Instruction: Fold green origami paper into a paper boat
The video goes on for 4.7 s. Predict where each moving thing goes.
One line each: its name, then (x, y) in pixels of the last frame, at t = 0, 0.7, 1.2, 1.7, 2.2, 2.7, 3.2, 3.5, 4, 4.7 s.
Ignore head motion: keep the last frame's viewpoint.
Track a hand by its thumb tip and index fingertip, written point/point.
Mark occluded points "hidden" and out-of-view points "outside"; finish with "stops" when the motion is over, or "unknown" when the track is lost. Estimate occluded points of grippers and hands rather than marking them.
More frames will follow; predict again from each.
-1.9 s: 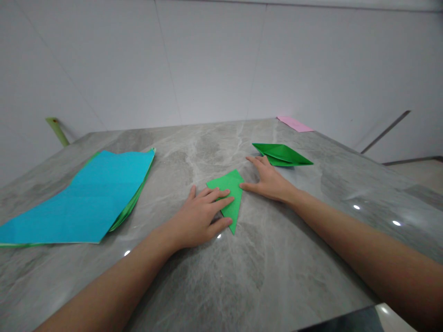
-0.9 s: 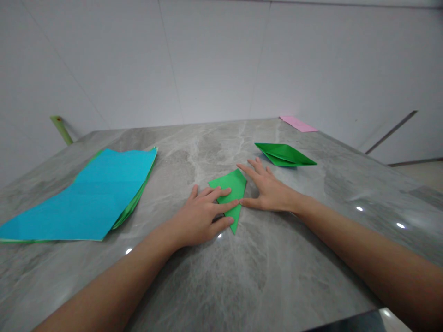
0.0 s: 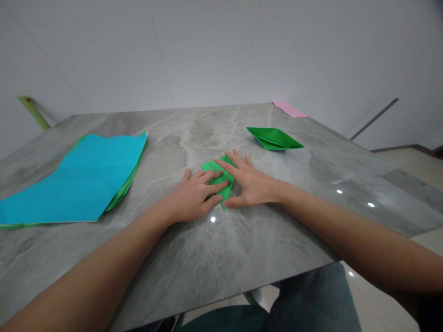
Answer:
left hand: (221, 197)/(230, 186) (222, 200)/(231, 188) (222, 200)/(230, 188) (221, 200)/(230, 188) (220, 200)/(231, 187) (220, 200)/(231, 187) (220, 199)/(229, 190) (219, 198)/(228, 187) (216, 196)/(218, 170) (206, 179)/(209, 177)

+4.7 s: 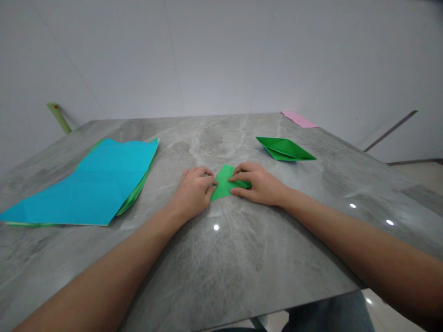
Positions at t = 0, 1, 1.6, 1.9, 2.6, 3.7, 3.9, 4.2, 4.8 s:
partly folded light green origami paper: (224, 184) (236, 164) (235, 225) (225, 236) (217, 212) (218, 216) (226, 232) (226, 224) (239, 202)
left hand: (214, 188)/(218, 185) (216, 169)/(209, 167) (231, 182)/(220, 194) (227, 179)/(219, 193) (216, 170)/(211, 185) (229, 185)/(223, 195) (240, 198)/(229, 210) (238, 194)/(224, 209) (232, 204)/(213, 220)
right hand: (231, 192)/(229, 183) (244, 165)/(248, 166) (231, 184)/(238, 196) (225, 194)/(243, 203) (226, 194)/(239, 205) (234, 177)/(240, 191) (227, 182)/(233, 188) (229, 179)/(242, 188) (242, 164)/(253, 175)

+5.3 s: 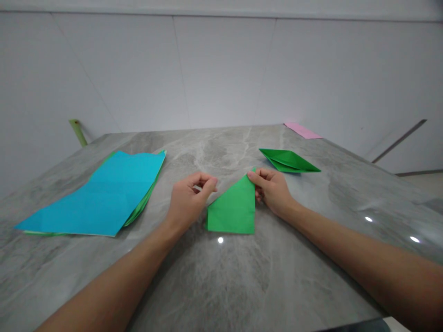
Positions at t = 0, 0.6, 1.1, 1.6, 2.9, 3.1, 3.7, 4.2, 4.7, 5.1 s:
partly folded light green origami paper: (235, 209) (227, 221) (227, 219) (228, 219) (222, 218) (221, 221) (221, 221) (221, 222) (220, 237) (224, 223)
left hand: (218, 183)/(217, 189) (236, 198)/(230, 209) (245, 206)/(237, 203) (240, 221)/(236, 204) (234, 215)/(231, 197) (234, 216)/(233, 200) (235, 218)/(233, 200) (237, 220)/(231, 201) (244, 225)/(227, 211) (228, 191)/(218, 197)
right hand: (247, 173)/(257, 184) (244, 189)/(234, 192) (239, 185)/(231, 189) (236, 209)/(236, 197) (234, 199)/(240, 192) (234, 202)/(239, 192) (233, 203)/(238, 195) (233, 202)/(236, 199) (240, 209)/(243, 208) (242, 193)/(238, 180)

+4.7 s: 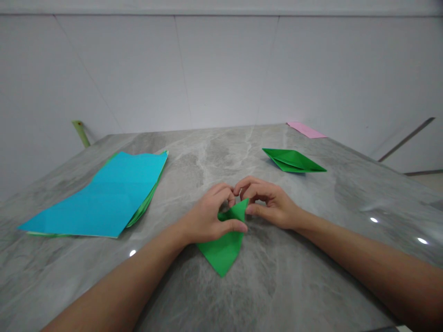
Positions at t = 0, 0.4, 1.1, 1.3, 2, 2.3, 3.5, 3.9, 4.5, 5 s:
partly folded light green origami paper: (225, 239) (229, 225) (232, 222) (232, 223) (234, 217) (234, 218) (229, 210) (228, 208) (228, 212) (229, 212)
left hand: (249, 227)/(231, 212) (232, 191)/(222, 197) (219, 199)/(230, 198) (223, 203)/(229, 199) (227, 209)/(231, 190) (227, 209)/(233, 192) (212, 216)/(219, 198) (198, 212)/(207, 200) (216, 232)/(234, 212) (222, 228)/(236, 216)
right hand: (245, 210)/(248, 209) (247, 194)/(242, 180) (239, 216)/(231, 211) (237, 221)/(228, 216) (243, 223)/(236, 202) (255, 217)/(238, 205) (254, 212)/(231, 210) (254, 209)/(232, 209) (255, 212)/(229, 212) (245, 211)/(229, 207)

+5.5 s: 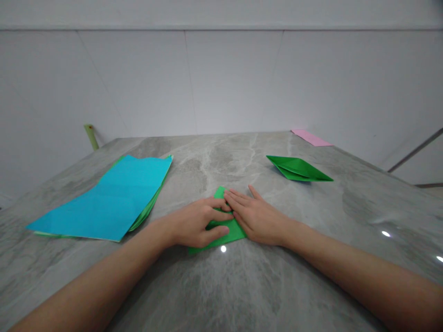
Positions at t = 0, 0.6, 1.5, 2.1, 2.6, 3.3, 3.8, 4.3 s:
partly folded light green origami paper: (226, 221) (229, 219) (236, 233) (234, 232) (235, 234) (248, 243) (250, 239) (246, 236)
left hand: (230, 232)/(239, 229) (229, 231)/(236, 222) (225, 243)/(240, 235) (222, 234)/(234, 227) (234, 243)/(236, 228) (255, 295)/(273, 272) (250, 293)/(264, 229) (242, 260)/(253, 216)
right hand: (235, 215)/(221, 198) (252, 226)/(243, 214) (242, 217)/(237, 199) (244, 215)/(235, 196) (240, 213)/(225, 196) (228, 263)/(207, 259) unknown

